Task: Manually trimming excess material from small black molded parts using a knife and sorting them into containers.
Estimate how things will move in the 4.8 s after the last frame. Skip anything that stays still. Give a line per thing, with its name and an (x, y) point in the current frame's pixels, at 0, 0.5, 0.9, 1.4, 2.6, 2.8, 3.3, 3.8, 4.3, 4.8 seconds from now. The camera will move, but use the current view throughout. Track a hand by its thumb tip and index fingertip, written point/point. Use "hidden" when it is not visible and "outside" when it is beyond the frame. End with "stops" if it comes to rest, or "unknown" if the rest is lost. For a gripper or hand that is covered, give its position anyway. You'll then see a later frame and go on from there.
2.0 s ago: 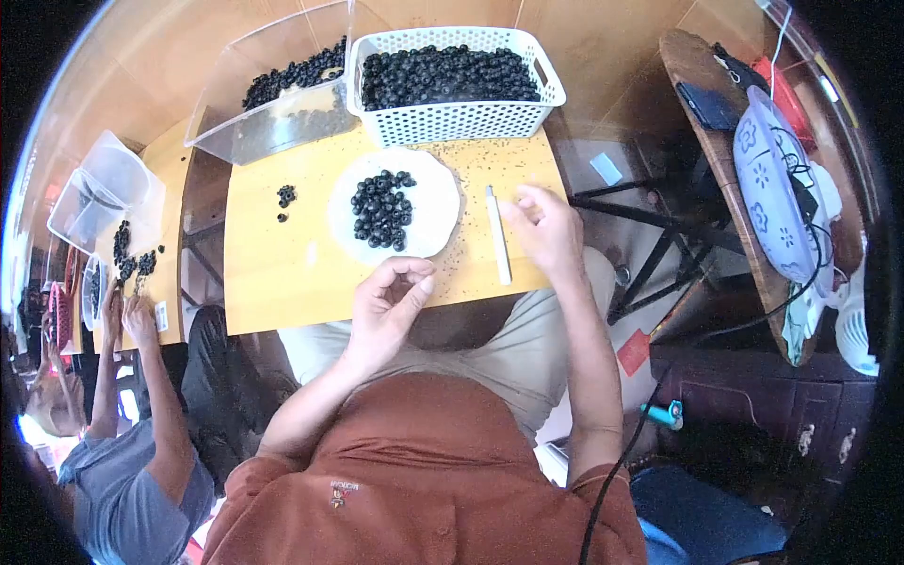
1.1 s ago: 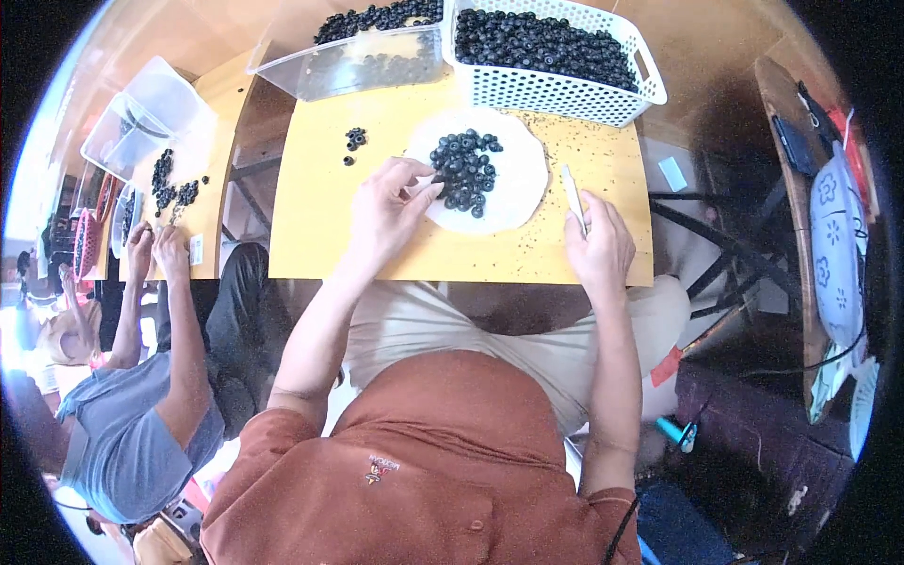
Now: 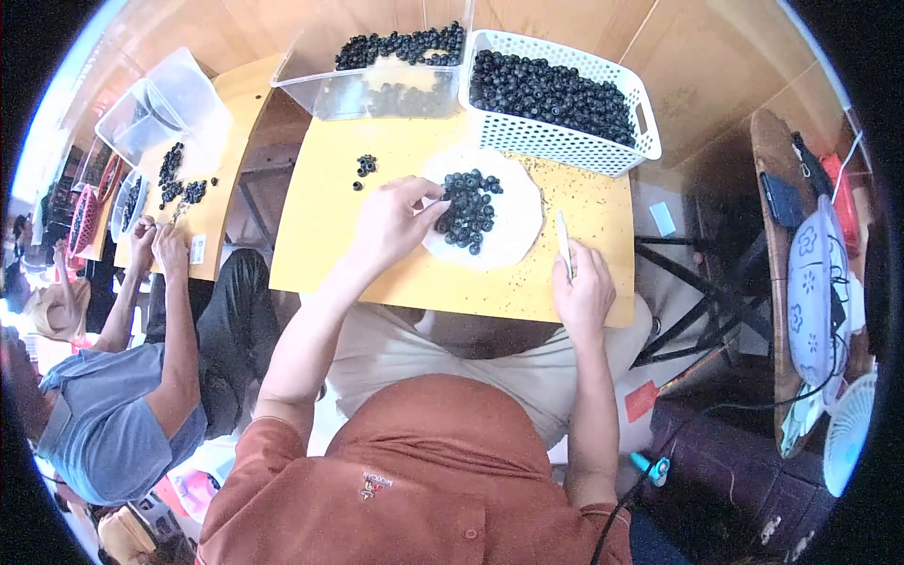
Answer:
slim utility knife: (565, 251) (564, 248) (562, 249) (562, 250) (566, 250) (563, 247) (561, 246) (562, 246) (568, 237) (588, 241)
small black molded part: hidden hidden hidden hidden hidden hidden hidden hidden (479, 184) (487, 210)
left hand: (442, 208)/(437, 200) (483, 185)/(479, 170) (489, 188)/(493, 172) (489, 193)/(496, 181) (483, 186)/(486, 175) (475, 189)/(480, 176) (489, 190)/(502, 179) (487, 191)/(502, 184) (483, 191)/(485, 183) (475, 202)/(487, 200)
right hand: (564, 259)/(571, 243) (561, 260)/(568, 244) (560, 261)/(567, 245) (560, 261)/(566, 245) (564, 258)/(571, 244) (561, 256)/(569, 245) (559, 257)/(566, 244) (560, 257)/(568, 243) (565, 258)/(577, 240) (588, 251)/(584, 237)

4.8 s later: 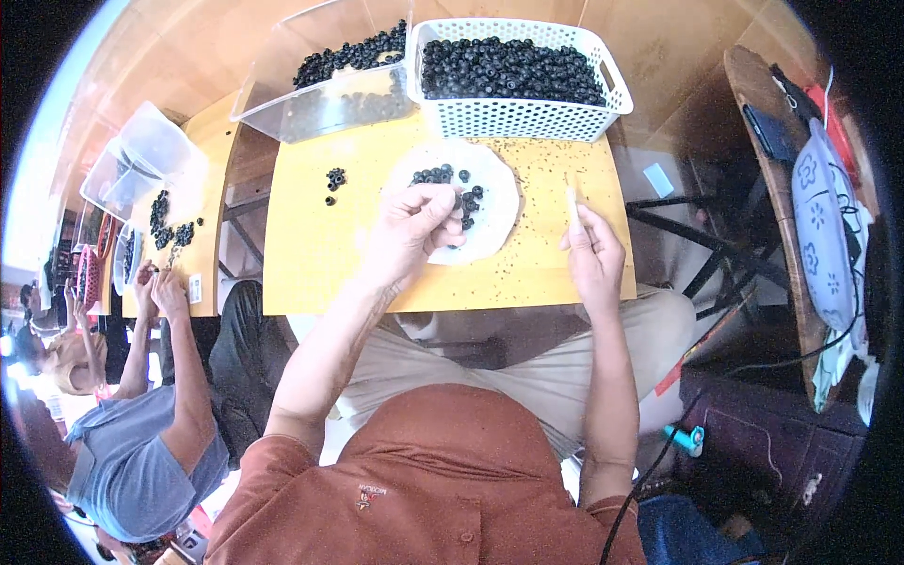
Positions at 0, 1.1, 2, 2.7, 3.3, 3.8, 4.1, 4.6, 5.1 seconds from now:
slim utility knife: (573, 215) (573, 241) (509, 267) (508, 264) (502, 271) (498, 278) (494, 282) (528, 262) (501, 283)
small black molded part: (458, 201) (479, 232) (478, 244) (475, 251) (473, 255) (476, 261) (471, 266) (472, 287) (472, 275)
left hand: (443, 195)/(456, 191) (466, 236)/(477, 221) (463, 247)/(475, 232) (460, 253)/(474, 240) (453, 253)/(471, 239) (457, 261)/(474, 248) (454, 267)/(466, 254) (458, 290)/(458, 287) (457, 279)/(462, 268)
right hand: (576, 225)/(571, 211) (578, 253)/(572, 241) (510, 275)/(509, 257) (513, 271)/(509, 255) (504, 280)/(505, 262) (503, 286)/(502, 268) (501, 287)/(499, 267) (525, 269)/(521, 255) (501, 292)/(498, 275)

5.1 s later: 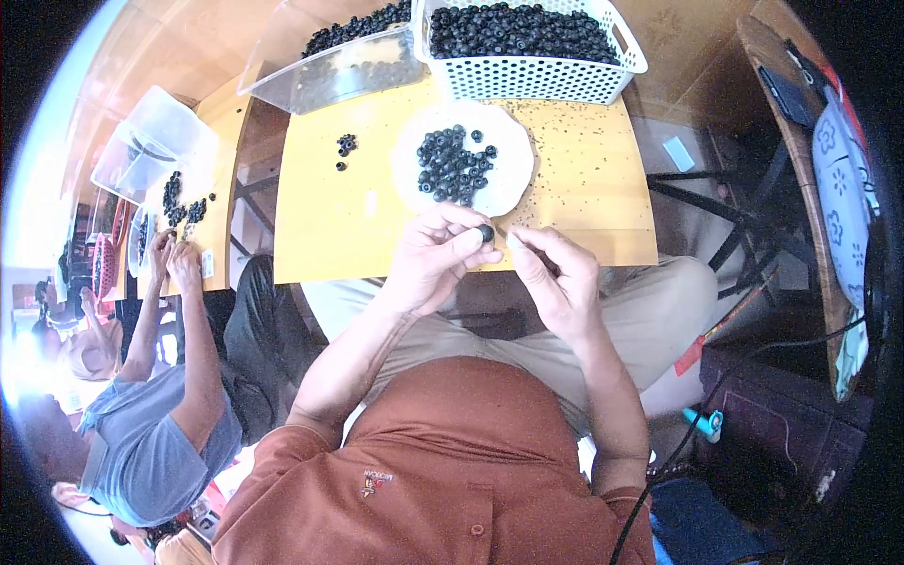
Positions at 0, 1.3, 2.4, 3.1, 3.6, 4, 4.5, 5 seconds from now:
slim utility knife: (516, 242) (530, 265) (578, 225) (580, 235) (575, 237) (578, 237) (579, 235) (575, 226)
small black molded part: (484, 233) hidden (529, 206) hidden hidden hidden hidden hidden
small black molded part: (476, 136) (476, 136) (476, 136) (476, 136) (473, 140) (481, 138) (469, 130) (477, 158)
left hand: (469, 236)/(474, 225) (493, 261)/(493, 242) (518, 210)/(524, 195) (532, 82)/(531, 72) (469, 149)/(476, 138) (480, 148)/(487, 135) (461, 139)/(462, 126) (463, 158)/(468, 149)
right hand: (516, 250)/(513, 234) (502, 284)/(506, 267) (558, 224)/(547, 215) (558, 229)/(555, 218) (548, 229)/(548, 218) (553, 229)/(552, 219) (551, 228)/(552, 217) (555, 221)/(556, 206)

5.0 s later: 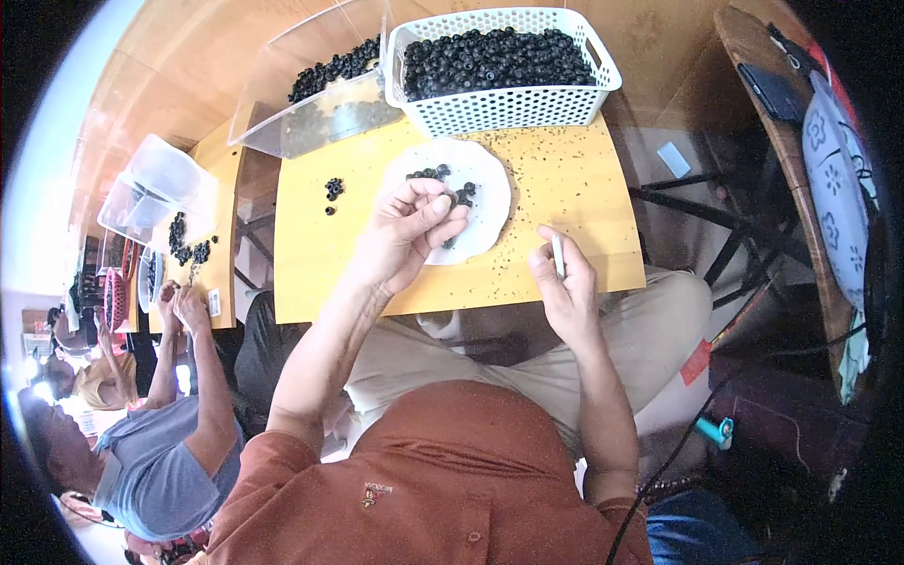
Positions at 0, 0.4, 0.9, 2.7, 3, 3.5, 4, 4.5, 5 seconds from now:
slim utility knife: (558, 256) (526, 249) (495, 257) (482, 286) (492, 271) (501, 271) (489, 287) (483, 295) (483, 294)
small black molded part: (452, 199) (461, 222) (464, 239) (460, 270) (460, 275) (459, 267) (464, 279) stops
left hand: (438, 200)/(443, 191) (443, 224)/(447, 214) (445, 242)/(453, 230) (441, 270)/(451, 263) (441, 273)/(450, 267) (438, 270)/(454, 248) (444, 276)/(456, 267) (445, 288)/(454, 274) (445, 288)/(454, 274)
right hand: (536, 253)/(539, 236) (526, 249)/(519, 233) (500, 266)/(498, 251) (483, 294)/(485, 270) (495, 279)/(496, 256) (502, 274)/(503, 259) (492, 292)/(491, 273) (485, 301)/(484, 281) (485, 301)/(483, 285)

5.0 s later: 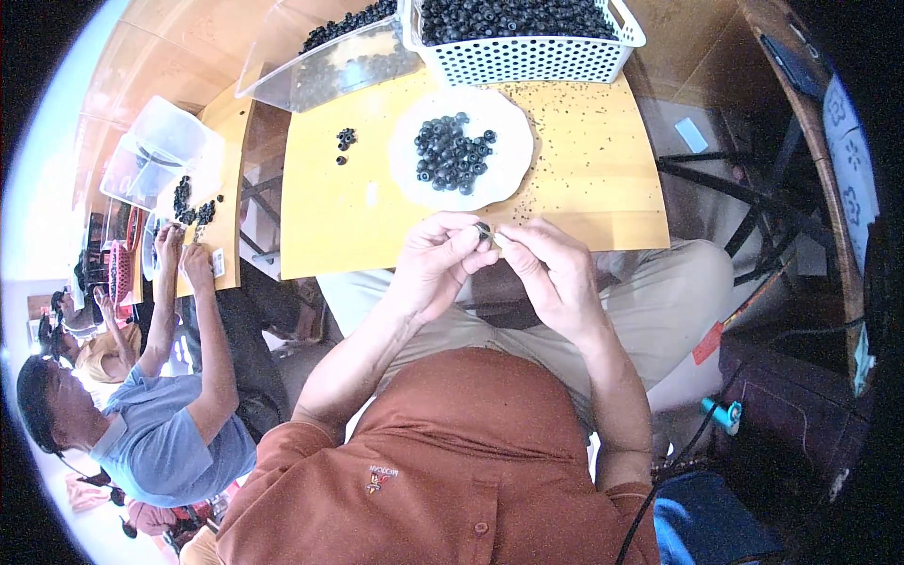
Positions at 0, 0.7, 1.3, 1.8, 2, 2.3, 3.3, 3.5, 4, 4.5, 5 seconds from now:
slim utility knife: (504, 242) (499, 240) (510, 237) (511, 261) (528, 262) (564, 223) (583, 227) stops
small black molded part: (482, 230) (468, 241) (468, 242) (487, 270) (496, 285) (512, 265) hidden hidden hidden hidden hidden
left hand: (463, 235)/(473, 221) (454, 245)/(453, 238) (456, 248)/(455, 236) (481, 272)/(465, 249) (488, 286)/(477, 261) (503, 265)/(492, 245) (492, 98)/(488, 92) (483, 135)/(482, 123) (489, 144)/(492, 133) (492, 144)/(489, 130) (476, 151)/(482, 147)
right hand: (507, 248)/(504, 232) (509, 246)/(505, 230) (514, 244)/(509, 226) (494, 276)/(494, 265) (507, 269)/(505, 277) (536, 225)/(529, 221) (556, 226)/(548, 226) stops

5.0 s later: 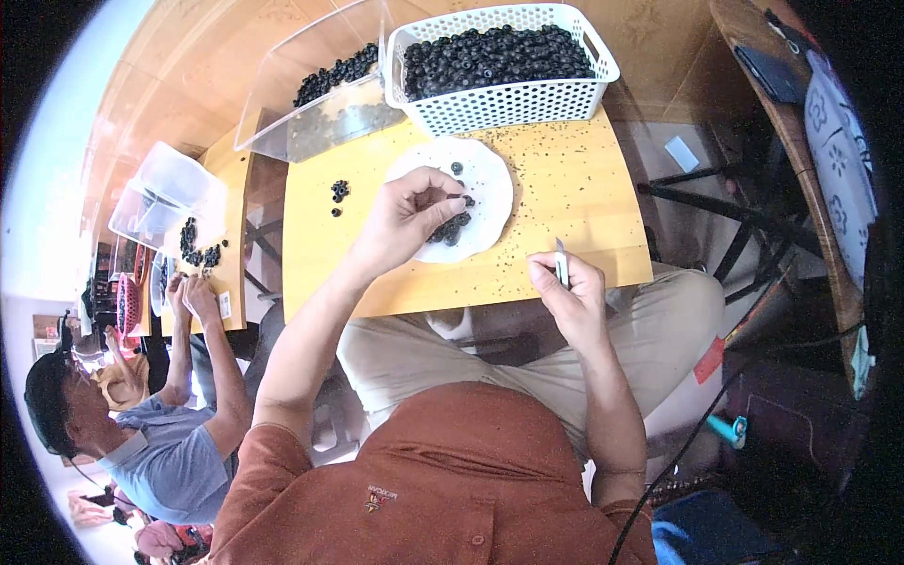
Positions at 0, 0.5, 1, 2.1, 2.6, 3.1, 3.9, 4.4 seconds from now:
slim utility knife: (562, 267) (550, 263) (518, 263) (500, 272) (498, 284) (493, 290) (495, 293) (491, 298)
small black molded part: (468, 201) (460, 219) (472, 239) (474, 267) (467, 267) (468, 277) (471, 281) (469, 285)
left hand: (459, 204)/(465, 199) (455, 224)/(458, 211) (457, 240)/(463, 229) (457, 265)/(464, 257) (450, 270)/(456, 260) (450, 276)/(460, 267) (452, 281)/(463, 271) (452, 283)/(464, 273)
right hand: (534, 269)/(527, 269) (532, 264)/(525, 258) (517, 265)/(513, 249) (500, 285)/(502, 263) (497, 294)/(500, 268) (493, 302)/(496, 276) (494, 305)/(497, 279) (491, 306)/(494, 286)

